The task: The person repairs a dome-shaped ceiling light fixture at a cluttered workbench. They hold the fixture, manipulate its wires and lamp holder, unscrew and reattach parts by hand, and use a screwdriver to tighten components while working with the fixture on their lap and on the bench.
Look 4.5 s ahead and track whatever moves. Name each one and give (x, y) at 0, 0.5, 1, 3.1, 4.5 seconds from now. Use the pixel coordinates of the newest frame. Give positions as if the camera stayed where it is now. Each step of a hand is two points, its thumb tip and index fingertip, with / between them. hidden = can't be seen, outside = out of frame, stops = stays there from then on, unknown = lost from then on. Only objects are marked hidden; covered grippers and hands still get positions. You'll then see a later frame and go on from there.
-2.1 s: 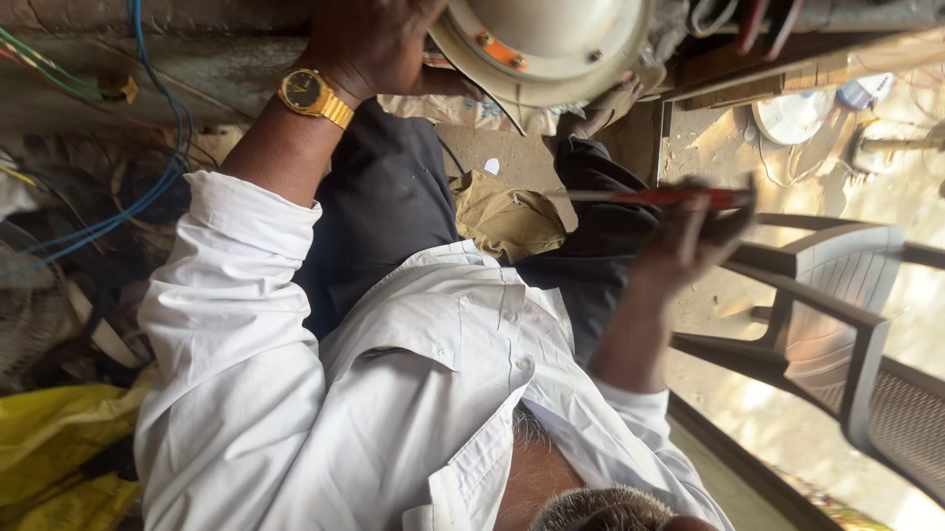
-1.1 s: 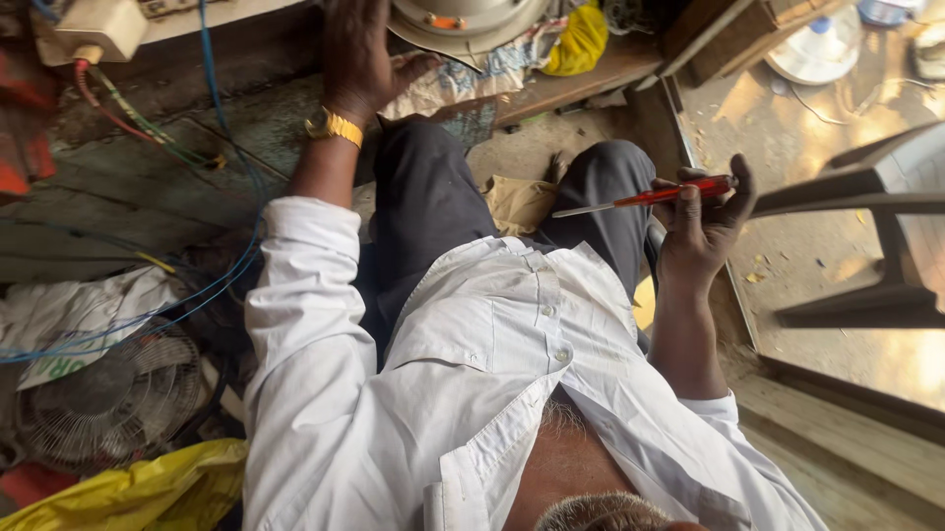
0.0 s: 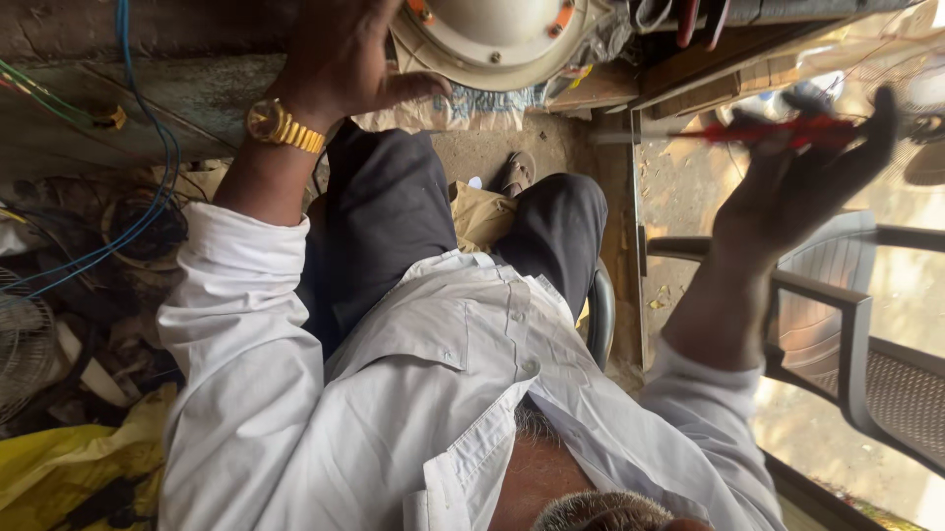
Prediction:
cream dome-shaped fixture: (488, 20) (485, 7) (482, 14) (494, 28) (482, 51)
red-handled screwdriver: (738, 134) outside outside (594, 9) (542, 211)
right hand: (773, 131)/(866, 108) outside outside outside (574, 196)/(585, 183)

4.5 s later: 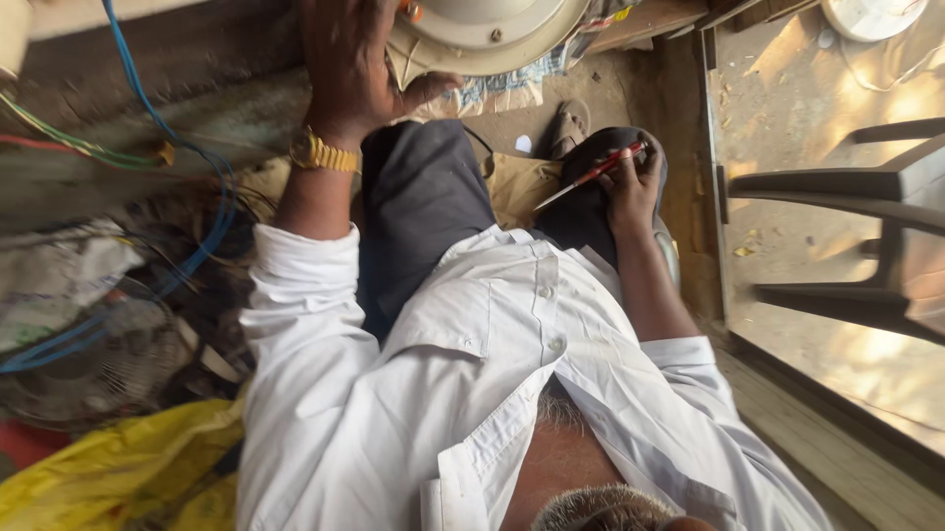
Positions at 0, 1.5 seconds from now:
red-handled screwdriver: (594, 174) (701, 106)
right hand: (629, 153)/(642, 135) (763, 84)/(806, 50)

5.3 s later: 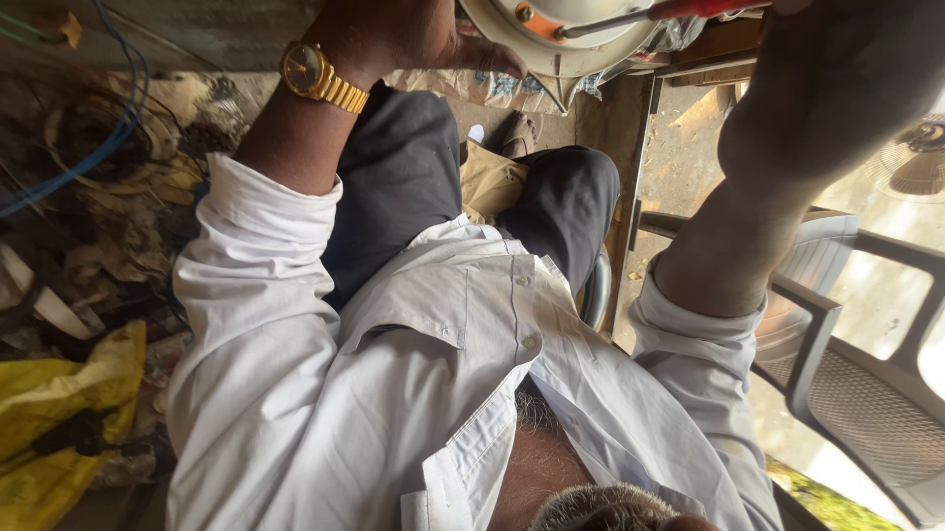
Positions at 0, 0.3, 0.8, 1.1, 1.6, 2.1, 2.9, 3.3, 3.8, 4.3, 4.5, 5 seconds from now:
red-handled screwdriver: (672, 10) (726, 82) (531, 188) (522, 179) (514, 178) (533, 184) stops
right hand: (772, 7)/outside (780, 113)/(858, 83) (554, 188)/(563, 182) (550, 167)/(558, 156) (542, 172)/(550, 159) (568, 181)/(576, 171) stops

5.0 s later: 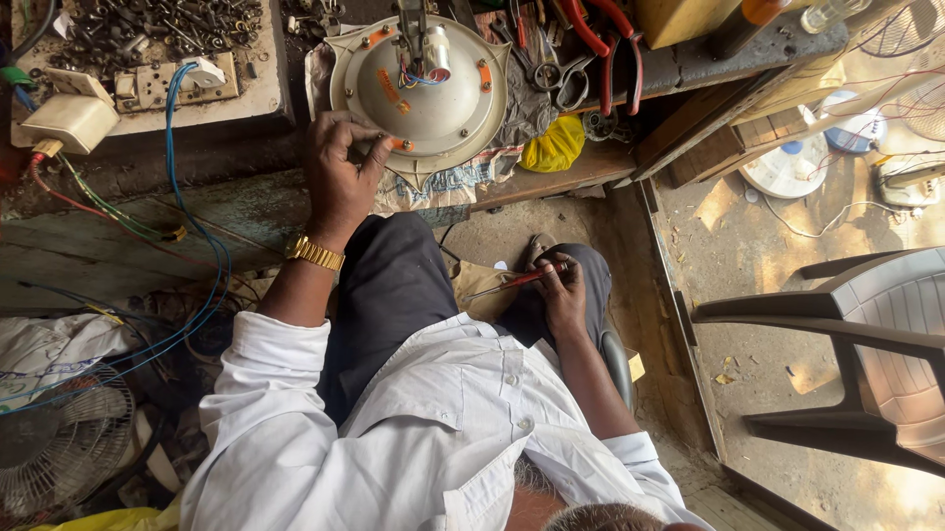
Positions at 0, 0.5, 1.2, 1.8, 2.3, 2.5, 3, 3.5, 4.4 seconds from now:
left hand: (393, 139)/(374, 139) (401, 162)/(382, 133) (391, 166)/(363, 112) (402, 171)/(353, 94) stops

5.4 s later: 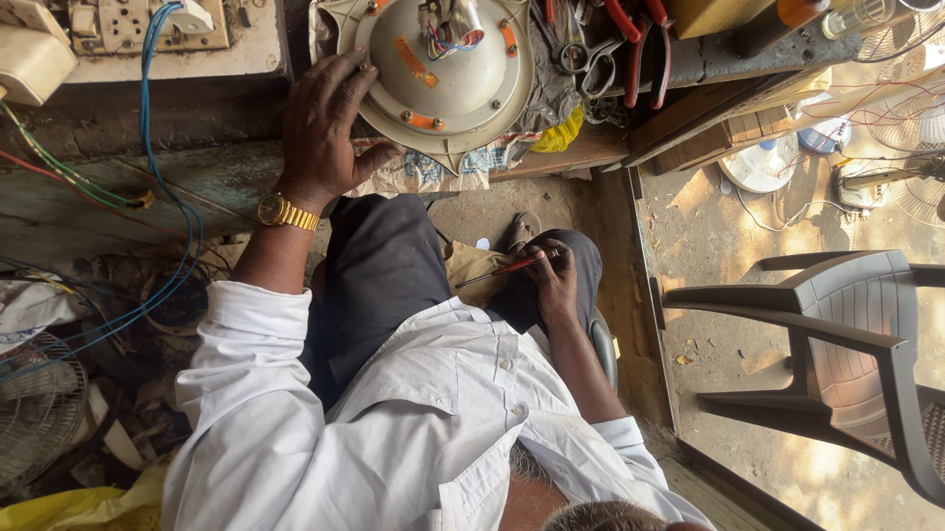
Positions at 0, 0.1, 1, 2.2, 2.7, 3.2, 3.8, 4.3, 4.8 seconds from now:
left hand: (403, 150)/(370, 67) (399, 140)/(372, 68) (371, 63)/(359, 67) (413, 153)/(375, 54) stops

